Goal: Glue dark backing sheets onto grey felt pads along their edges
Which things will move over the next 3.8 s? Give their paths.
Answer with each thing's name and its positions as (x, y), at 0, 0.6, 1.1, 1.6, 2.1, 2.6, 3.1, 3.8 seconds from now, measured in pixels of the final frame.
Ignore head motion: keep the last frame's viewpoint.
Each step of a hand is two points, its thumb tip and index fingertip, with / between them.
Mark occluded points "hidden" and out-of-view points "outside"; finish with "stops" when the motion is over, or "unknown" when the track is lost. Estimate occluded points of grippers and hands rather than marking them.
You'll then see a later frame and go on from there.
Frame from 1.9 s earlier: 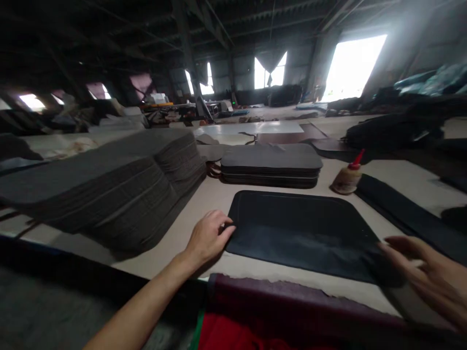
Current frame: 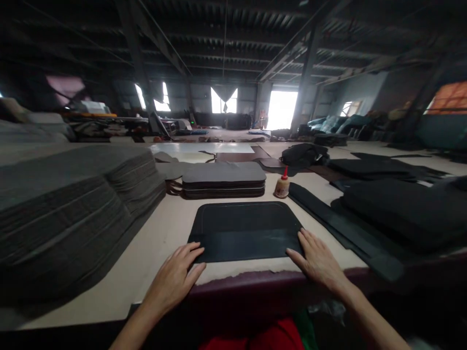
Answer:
glue bottle with red nozzle: (282, 186) (282, 186) (280, 187) (276, 187) (240, 220) (215, 232) (208, 228) (209, 226)
left hand: (202, 263)/(204, 250) (202, 264)/(204, 249) (201, 264)/(204, 248) (201, 263)/(203, 250) (191, 256)/(189, 239) (196, 262)/(185, 237) stops
right hand: (289, 251)/(298, 233) (298, 213)/(296, 205) unknown

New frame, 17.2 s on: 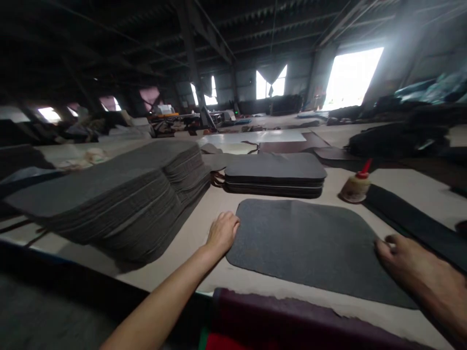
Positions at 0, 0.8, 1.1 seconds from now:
left hand: (237, 223)/(238, 223) (305, 246)/(303, 228) (305, 246)/(303, 227)

